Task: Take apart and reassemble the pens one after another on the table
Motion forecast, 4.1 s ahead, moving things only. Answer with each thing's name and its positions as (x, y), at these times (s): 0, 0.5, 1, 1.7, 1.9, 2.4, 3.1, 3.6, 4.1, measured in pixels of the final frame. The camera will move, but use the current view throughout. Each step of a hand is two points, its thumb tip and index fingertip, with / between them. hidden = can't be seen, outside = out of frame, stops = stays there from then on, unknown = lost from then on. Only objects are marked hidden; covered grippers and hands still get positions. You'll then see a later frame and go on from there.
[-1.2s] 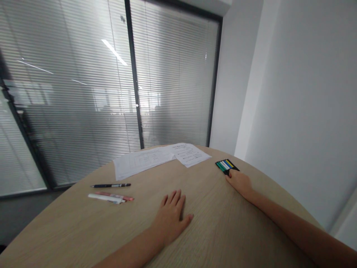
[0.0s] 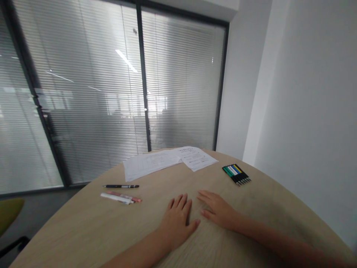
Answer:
black pen barrel: (122, 186) (122, 186) (131, 182) (147, 173) (147, 183) (155, 189) (155, 188) (156, 189) (158, 191)
metal pen tip cone: (104, 186) (104, 186) (125, 188) (156, 192) (152, 206) (161, 214) (160, 213) (165, 211) (167, 213)
left hand: (199, 222)/(192, 202) (155, 186)/(156, 182) unknown

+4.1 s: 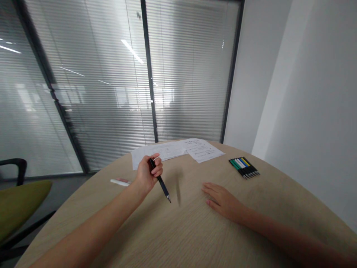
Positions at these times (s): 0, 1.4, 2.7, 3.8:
black pen barrel: (160, 179) (198, 179) (203, 184) (198, 182)
left hand: (155, 158)/(156, 155) (188, 179)/(189, 178) (188, 187)/(183, 194) (183, 179)/(181, 191)
right hand: (207, 202)/(202, 191) (217, 180)/(217, 191) (218, 179)/(222, 192) (215, 182)/(216, 191)

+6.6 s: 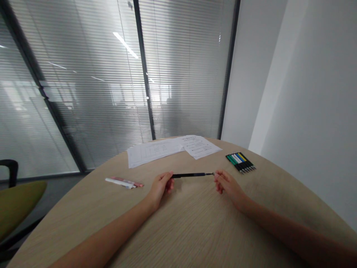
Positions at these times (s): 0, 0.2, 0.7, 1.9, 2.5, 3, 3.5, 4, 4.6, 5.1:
black pen barrel: (187, 175) (184, 174) (184, 175) (186, 176) (204, 203) stops
black ink refill: (209, 174) (209, 173) (208, 175) (212, 167) (211, 169) (208, 173) (199, 187) (191, 175) (196, 189) (196, 192)
left hand: (174, 172)/(173, 183) (171, 171)/(171, 182) (170, 171)/(170, 182) (173, 172)/(172, 183) (191, 202)/(189, 203) (190, 200)/(188, 199) (185, 189)/(186, 192) (180, 180)/(179, 184) (183, 190)/(183, 192) (182, 188)/(183, 189)
right hand: (215, 175)/(215, 178) (217, 174)/(217, 178) (216, 174)/(216, 181) (221, 171)/(220, 175) (219, 171)/(217, 175) (218, 174)/(215, 177) (209, 187)/(206, 190) (216, 177)/(211, 174) (217, 174)/(218, 180) (217, 174)/(212, 175)

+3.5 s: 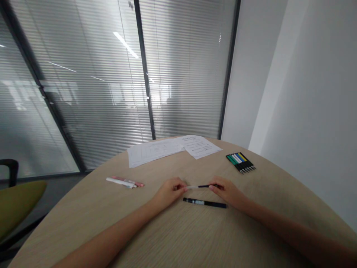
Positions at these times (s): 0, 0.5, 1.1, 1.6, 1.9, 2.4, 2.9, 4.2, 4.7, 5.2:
black ink refill: (200, 186) (192, 174) (197, 188) (197, 191) (197, 192) (199, 198) stops
metal pen tip cone: hidden hidden hidden hidden hidden hidden hidden (202, 197) (201, 198) (211, 181)
left hand: (186, 189)/(187, 191) (180, 180)/(180, 184) (183, 189)/(183, 191) (182, 188)/(184, 189) (182, 186)/(183, 190) (182, 186)/(184, 190) (188, 190)/(191, 192) (198, 200)/(199, 204) (199, 201)/(200, 205) (196, 197)/(197, 201)
right hand: (209, 186)/(207, 190) (217, 176)/(211, 174) (217, 174)/(218, 179) (217, 174)/(213, 174) (219, 179)/(209, 174) (214, 180)/(214, 172) (209, 184)/(210, 184) (204, 196)/(204, 200) (203, 203)/(200, 201) (212, 184)/(210, 183)

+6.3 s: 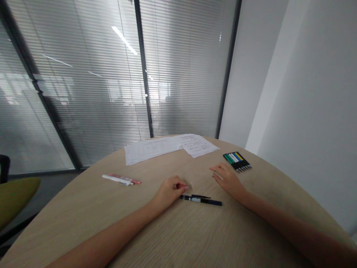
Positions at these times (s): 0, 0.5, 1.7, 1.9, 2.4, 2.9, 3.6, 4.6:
black pen barrel: (201, 200) (201, 200) (200, 200) (199, 201) (200, 201) (201, 201) (200, 201) (184, 166)
black ink refill: (195, 196) (195, 196) (195, 196) (195, 196) (196, 196) (197, 184) (205, 177) (205, 177)
small pen spring: hidden hidden (208, 178) (208, 178) hidden hidden (219, 180) (220, 178)
left hand: (186, 188)/(186, 191) (191, 195)/(193, 198) (190, 201)/(191, 197) (190, 201)/(191, 195) (191, 204)/(190, 201) (191, 204)/(190, 202) (190, 205)/(190, 201) (177, 174)/(178, 179)
right hand: (215, 175)/(208, 170) (199, 196)/(197, 195) (211, 184)/(209, 185) (209, 195)/(208, 195) (209, 196)/(209, 197) (210, 190)/(211, 192) (217, 171)/(219, 179) (223, 177)/(223, 181)

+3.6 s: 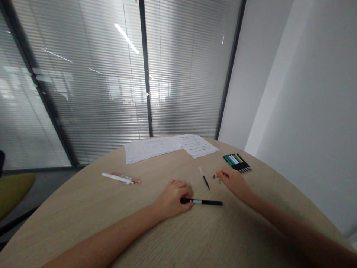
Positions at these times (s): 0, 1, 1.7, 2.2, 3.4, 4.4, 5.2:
black pen barrel: (201, 202) (185, 167) (185, 168) (187, 170) (173, 170) (173, 170) (176, 174)
black ink refill: (204, 178) (204, 178) (204, 178) (204, 178) (206, 167) (204, 171) (208, 173)
small pen spring: (219, 181) (220, 180) (206, 178) (196, 178) stops
left hand: (191, 205)/(190, 201) (178, 173)/(179, 179) (178, 175)/(178, 180) (179, 176)/(179, 181) (165, 176)/(164, 172) (165, 175)/(164, 171) (167, 176)/(166, 174)
right hand: (217, 172)/(219, 180) (223, 179)/(223, 182) (197, 176)/(199, 178) (213, 182)/(214, 185) (220, 176)/(220, 181) (218, 177)/(218, 182) (223, 176)/(220, 175)

